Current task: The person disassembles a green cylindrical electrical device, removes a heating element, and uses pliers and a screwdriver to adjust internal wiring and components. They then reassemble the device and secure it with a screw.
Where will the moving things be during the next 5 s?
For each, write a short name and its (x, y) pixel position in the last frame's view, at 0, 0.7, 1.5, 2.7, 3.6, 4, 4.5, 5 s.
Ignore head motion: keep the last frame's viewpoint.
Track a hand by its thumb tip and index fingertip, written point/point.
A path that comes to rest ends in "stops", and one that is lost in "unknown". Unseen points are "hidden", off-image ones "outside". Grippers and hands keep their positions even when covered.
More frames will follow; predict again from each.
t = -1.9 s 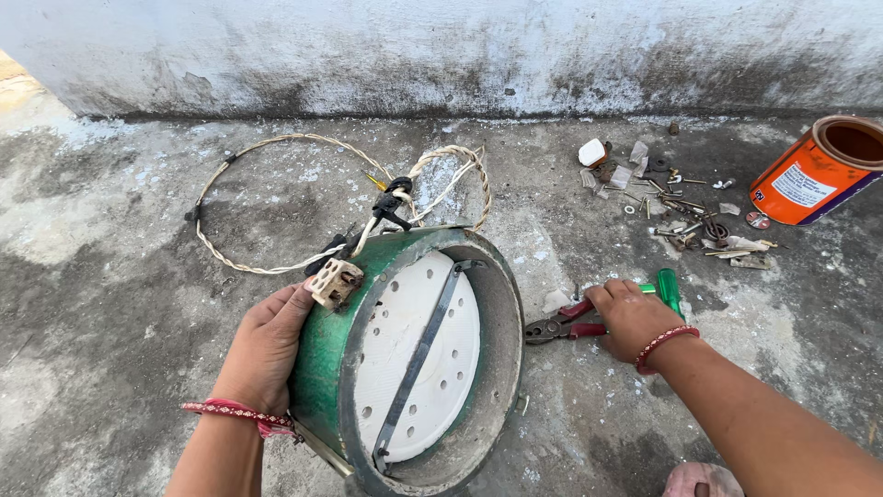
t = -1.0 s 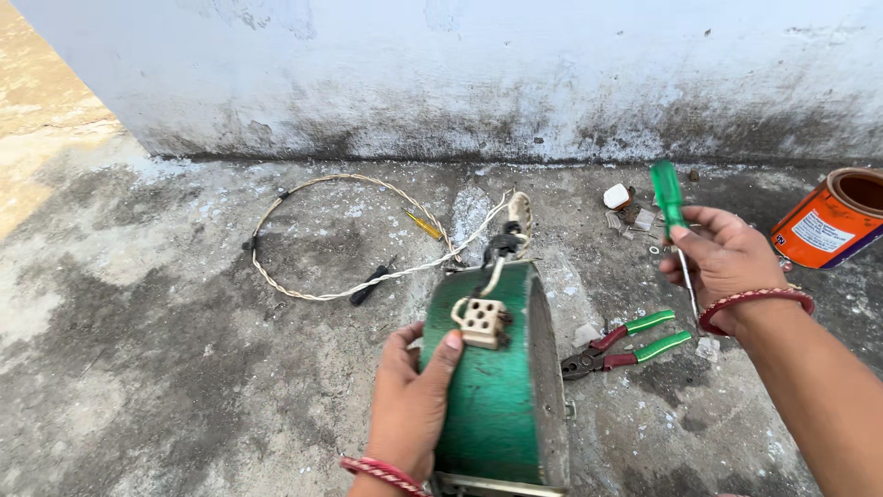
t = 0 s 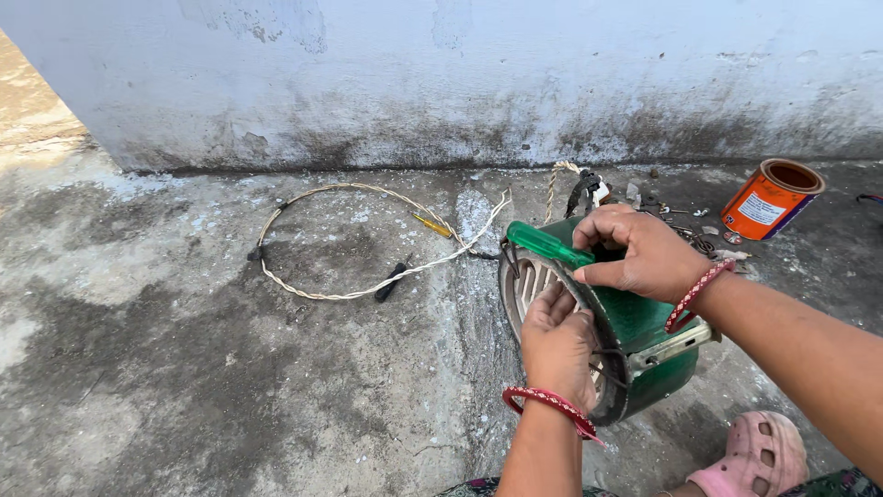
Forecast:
green cylindrical electric heater: (600, 320) (640, 333) (695, 311) (680, 308) (651, 313) (647, 321) (664, 315) (704, 318)
green-handled screwdriver: (577, 260) (593, 300) (586, 283) (641, 280) (587, 299) (579, 310) (590, 303) (600, 301)
left hand: (592, 315)/(566, 275) (560, 296)/(567, 293) (593, 302)/(575, 307) (652, 296)/(626, 309) (592, 317)/(568, 322) (571, 327)/(572, 328) (605, 311)/(605, 316) (608, 314)/(607, 312)
right hand: (584, 279)/(585, 251) (640, 279)/(629, 259) (763, 207)/(743, 228) (749, 200)/(728, 221) (665, 231)/(680, 246) (644, 239)/(673, 247) (714, 214)/(701, 226) (792, 223)/(761, 231)

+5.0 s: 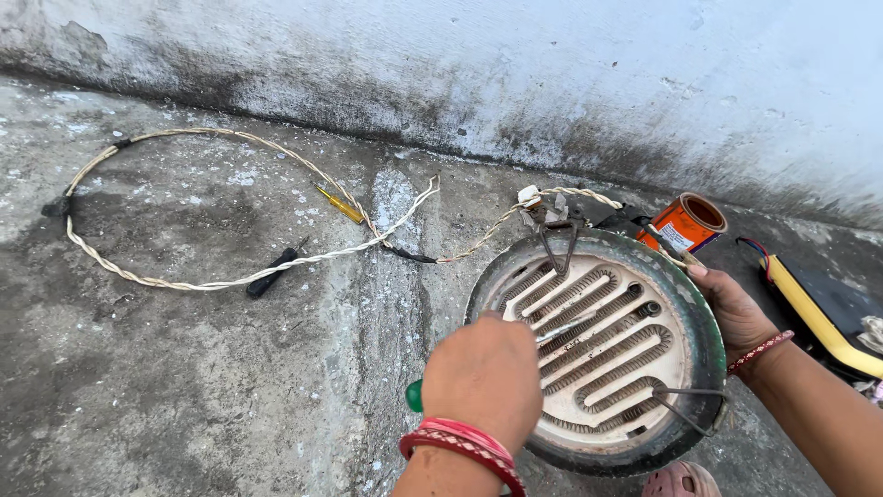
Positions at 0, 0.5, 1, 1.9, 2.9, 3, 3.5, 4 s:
green cylindrical electric heater: (596, 352) (593, 339) (537, 346) (462, 371) stops
green-handled screwdriver: (508, 353) (476, 309) (440, 269) hidden (588, 297) (593, 307) (588, 315) (579, 318)
left hand: (512, 365)/(510, 359) (511, 335)/(469, 331) (454, 306)/(420, 308) (396, 332)/(363, 327) (515, 356)/(499, 353) (503, 385)/(506, 368) (506, 388)/(500, 362) (507, 390)/(499, 359)
right hand: (690, 267)/(659, 270) (672, 266)/(640, 268) (610, 301)/(590, 309) (534, 338)/(515, 349) (630, 306)/(619, 281) (632, 313)/(619, 288) (614, 325)/(599, 294) (612, 330)/(595, 309)

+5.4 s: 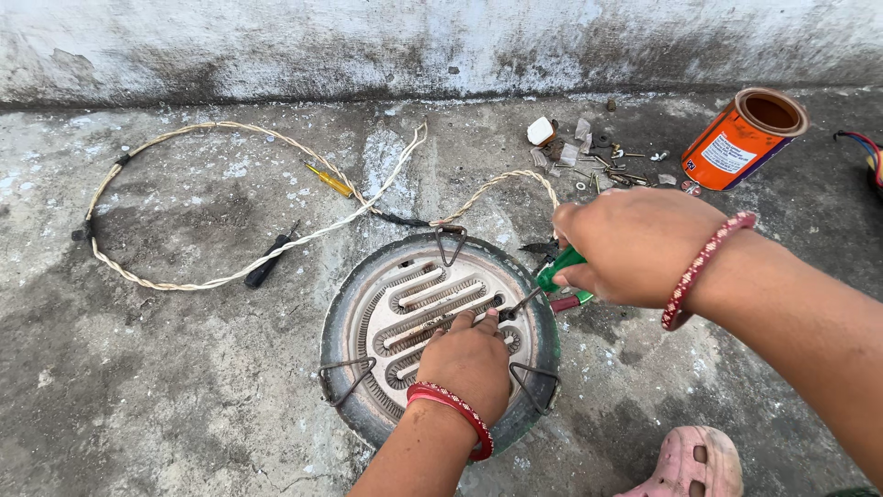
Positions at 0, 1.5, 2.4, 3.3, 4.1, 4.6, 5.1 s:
green-handled screwdriver: (548, 279) (548, 286) (549, 282) (545, 283) (558, 299) stops
left hand: (492, 363)/(489, 318) (494, 369)/(504, 341) (498, 366)/(505, 338) stops
right hand: (571, 282)/(591, 245) (559, 307)/(585, 252) (549, 291)/(570, 257) (535, 280)/(563, 255) (590, 291)/(564, 285) (593, 290)/(565, 283) (583, 293)/(560, 290)

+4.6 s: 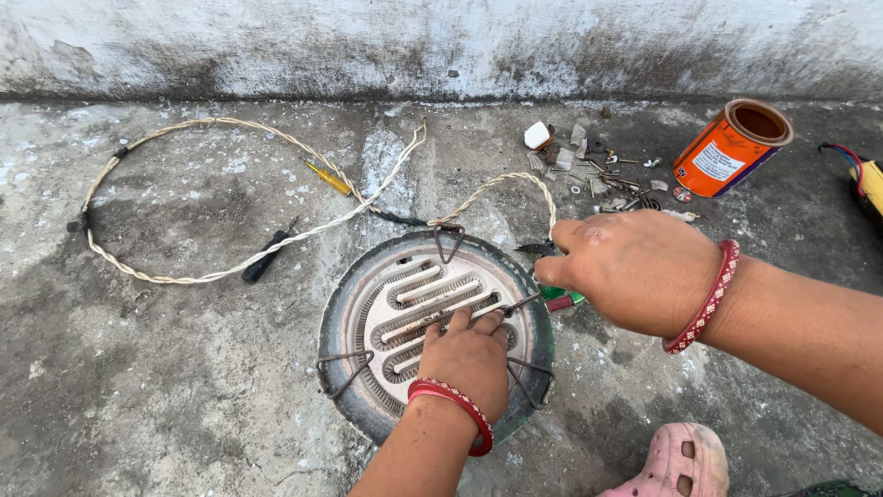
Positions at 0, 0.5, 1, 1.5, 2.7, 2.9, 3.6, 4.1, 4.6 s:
green-handled screwdriver: (549, 293) (554, 294) (546, 271) (539, 263) (518, 281) (501, 286) (562, 265) (611, 291) (562, 326)
left hand: (490, 366)/(499, 331) (489, 366)/(498, 329) (489, 365)/(498, 329) (489, 368)/(498, 329) (488, 367)/(497, 329) (488, 366)/(495, 327) (490, 366)/(499, 328) (491, 345)/(479, 310) (481, 352)/(490, 313)
right hand: (582, 285)/(555, 279) (572, 288)/(550, 286) (565, 286)/(543, 263) (534, 264)/(556, 247) (564, 293)/(552, 267) (543, 282)/(543, 262) (573, 264)/(592, 249) (610, 300)/(610, 300) (560, 325)/(558, 314)

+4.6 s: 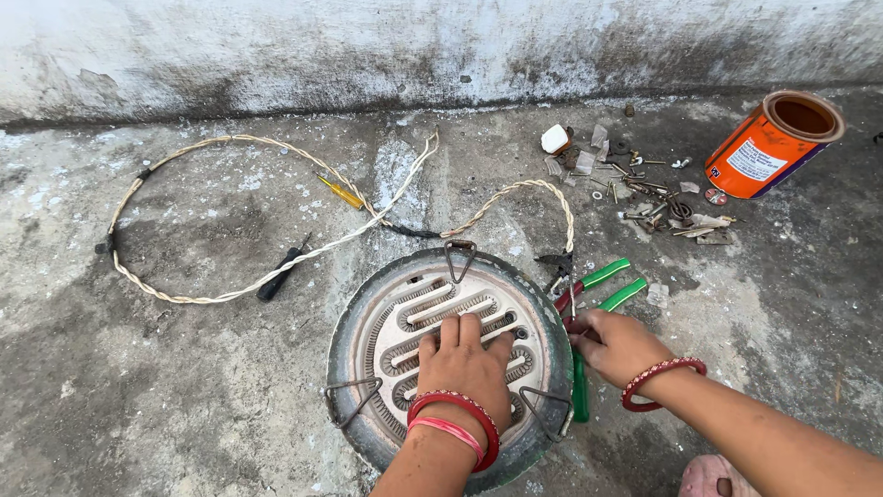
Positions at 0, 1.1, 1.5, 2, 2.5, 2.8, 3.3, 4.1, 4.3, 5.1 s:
green cylindrical electric heater: (450, 367) (434, 367) (408, 370) (396, 370) (441, 363) (423, 388) (394, 370) (424, 362) (427, 364) (419, 387)
green-handled screwdriver: (578, 362) (595, 374) stops
left hand: (495, 382)/(504, 338) (494, 322)/(483, 307) (510, 300)/(441, 322) (358, 275)/(343, 289) (380, 294)/(365, 340) (304, 323)/(328, 323) (242, 347)/(279, 343) (257, 343)/(311, 348) (282, 348)/(312, 352) (308, 371)/(289, 339)
right hand: (581, 344)/(579, 332) (531, 323)/(550, 327) (506, 344)/(545, 316) (467, 341)/(456, 349) (449, 362)/(447, 342) (363, 438)/(368, 393) outside/(349, 484) outside/(386, 453) outside/(395, 448) (374, 479)/(372, 442)

